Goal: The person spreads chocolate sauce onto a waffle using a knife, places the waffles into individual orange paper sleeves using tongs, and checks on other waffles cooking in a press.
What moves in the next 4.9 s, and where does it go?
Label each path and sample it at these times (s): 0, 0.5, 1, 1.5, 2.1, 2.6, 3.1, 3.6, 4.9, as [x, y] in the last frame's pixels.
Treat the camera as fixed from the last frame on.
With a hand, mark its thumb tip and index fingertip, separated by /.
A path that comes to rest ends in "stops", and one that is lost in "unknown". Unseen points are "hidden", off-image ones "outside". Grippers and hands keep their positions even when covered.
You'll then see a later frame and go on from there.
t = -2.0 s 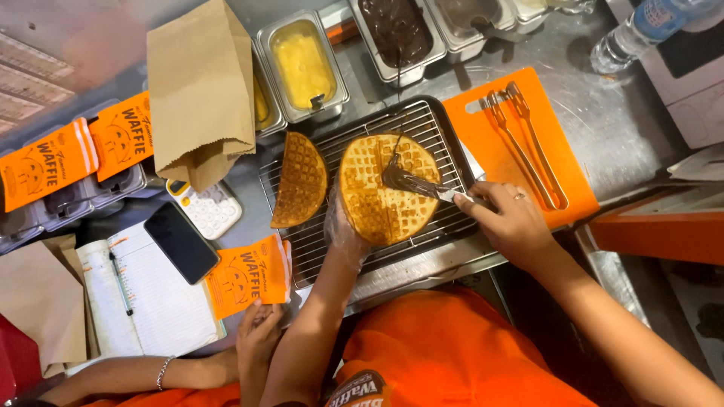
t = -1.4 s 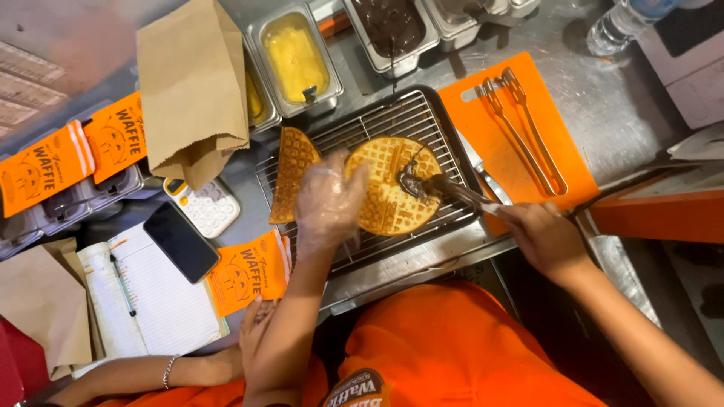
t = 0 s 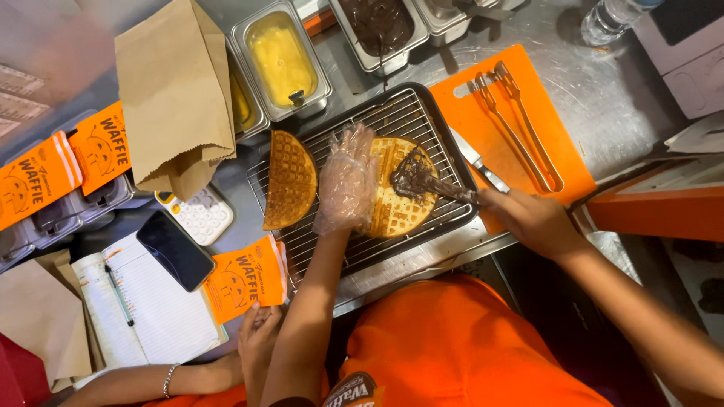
chocolate-coated spreading knife: [455, 191] [445, 155] [436, 158] [449, 197] [443, 178] [430, 175] [440, 233] [450, 215] [448, 172]
right hand: [492, 210]/[483, 192] [473, 176]/[460, 159] [466, 180]/[451, 160] [478, 215]/[471, 199] [473, 213]/[467, 195] [452, 200]/[440, 179] [485, 258]/[459, 236] [487, 227]/[490, 244] [472, 191]/[470, 181]

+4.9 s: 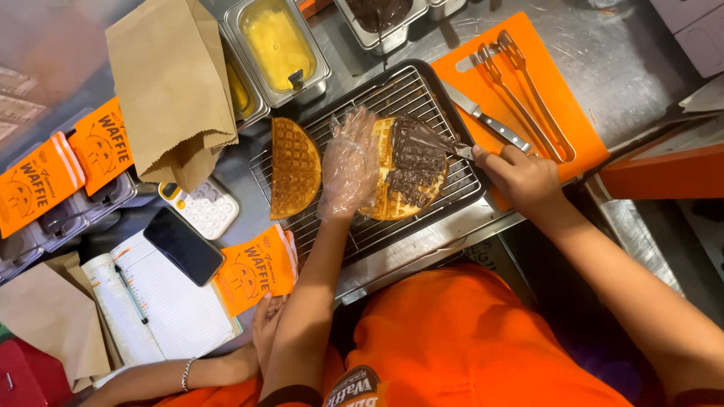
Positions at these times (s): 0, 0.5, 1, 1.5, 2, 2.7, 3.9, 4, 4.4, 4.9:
chocolate-coated spreading knife: [455, 148] [461, 186] [440, 165] [454, 224] [399, 3] [432, 35] [455, 219] [452, 209] [433, 223] [462, 230]
right hand: [481, 166]/[478, 155] [488, 208]/[482, 199] [466, 191]/[463, 180] [500, 243]/[481, 224] [426, 10]/[427, 6] [479, 32]/[482, 47] [486, 248]/[483, 233] [480, 239]/[477, 224] [462, 243]/[456, 230] [495, 260]/[483, 238]

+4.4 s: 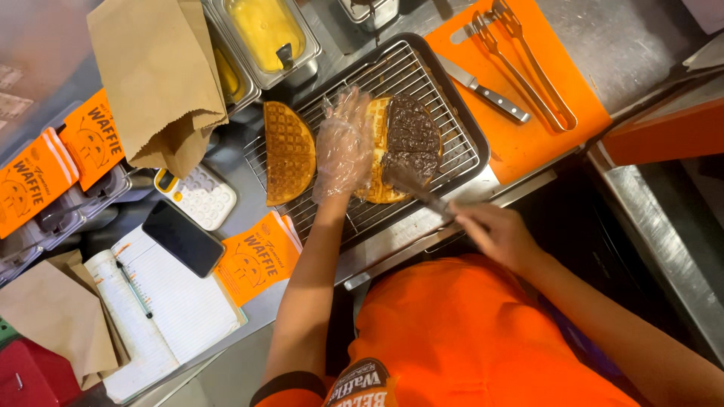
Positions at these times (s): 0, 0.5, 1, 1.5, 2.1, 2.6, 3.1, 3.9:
round waffle with chocolate spread: [395, 149] [395, 149] [395, 149] [395, 149] [395, 149] [395, 149] [395, 149] [413, 136]
chocolate-coated spreading knife: [432, 201] [461, 206] [436, 194] [445, 199] [431, 204] [438, 211] [444, 200] [480, 161]
left hand: [367, 118]/[365, 95] [368, 117]/[366, 95] [367, 120]/[364, 95] [366, 120]/[364, 95] [366, 119]/[364, 94] [366, 121]/[364, 97] [367, 118]/[364, 93] [405, 152]/[395, 144]
right hand: [462, 220]/[456, 207] [496, 234]/[483, 212] [476, 220]/[461, 197] [478, 218]/[464, 197] [475, 227]/[456, 201] [475, 226]/[462, 205] [490, 215]/[469, 195] [526, 186]/[513, 162]

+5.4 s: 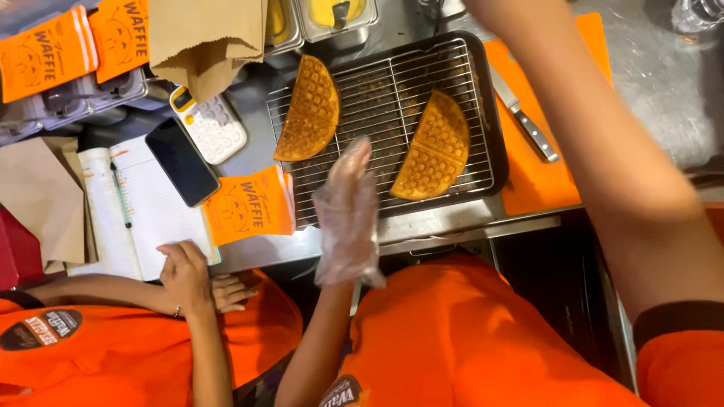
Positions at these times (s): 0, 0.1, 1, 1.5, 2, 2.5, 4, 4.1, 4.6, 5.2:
metal tongs: [570, 107] [570, 107] [570, 107] [570, 107] [570, 107] [570, 107] [383, 213] [367, 218] [406, 238] [397, 185]
orange paper waffle sleeve: [249, 205] [249, 205] [249, 205] [249, 205] [249, 205] [261, 200] [232, 216] [248, 218] [304, 218] [187, 189]
left hand: [373, 177]/[367, 140] [323, 193]/[366, 157] [419, 282]/[431, 266] [431, 283]/[431, 259] [429, 275]/[431, 250] [253, 203]/[249, 171] [219, 183]/[235, 166] [242, 184]/[255, 168] [139, 317]/[99, 184] [121, 209]/[98, 164]

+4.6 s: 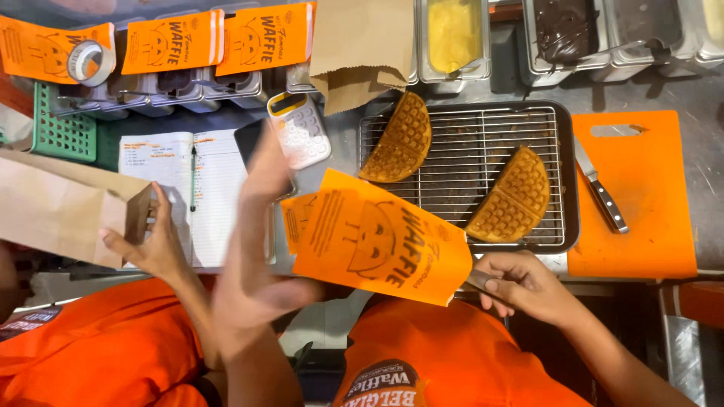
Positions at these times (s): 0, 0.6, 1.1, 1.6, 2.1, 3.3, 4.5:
folded half-moon waffle: [399, 140] [399, 140] [394, 138] [398, 160] [443, 139] [423, 210] [391, 208]
metal tongs: [477, 279] [471, 228] [455, 159] [459, 199] [458, 205] [459, 248] [440, 223]
orange paper waffle sleeve: [382, 240] [299, 191] [290, 192] [296, 181] [346, 171] [347, 205] [354, 209]
left hand: [322, 297]/[298, 168] [256, 195]/[236, 150] [240, 187]/[223, 156] [239, 187]/[218, 155] [343, 188]/[350, 174] [297, 169]/[320, 159] [354, 213]/[364, 181]
right hand: [486, 282]/[474, 286] [506, 239]/[497, 249] [471, 159]/[472, 174] [478, 206]/[478, 224] [477, 235]/[473, 242] [481, 263]/[473, 257] [453, 237]/[452, 222]

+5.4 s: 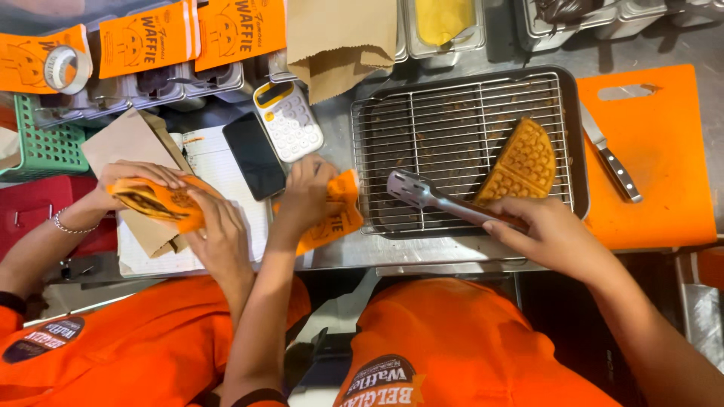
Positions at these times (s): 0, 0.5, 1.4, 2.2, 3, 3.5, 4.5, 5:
round waffle with chocolate spread: [521, 165] [521, 165] [521, 165] [521, 165] [468, 150] [508, 119] [480, 199] [442, 218]
metal tongs: [455, 207] [454, 215] [512, 248] [624, 258] [507, 186] [503, 182] [517, 224] [505, 229]
orange paper waffle sleeve: [325, 211] [337, 220] [455, 241] [387, 166] [352, 176] [430, 154] [409, 234] [408, 235]
left hand: [338, 201]/[334, 174] [342, 191]/[361, 173] [443, 256]/[452, 157] [334, 173]/[294, 118] [312, 179]/[273, 145] [354, 193]/[335, 148] [407, 209]/[403, 200] [387, 245]/[405, 199]
right hand: [489, 229]/[490, 216] [502, 238]/[498, 225] [499, 260]/[492, 255] [650, 284]/[640, 293] [537, 211]/[534, 229] [519, 218]/[508, 223] [559, 250]/[556, 227] [526, 249]/[523, 221]

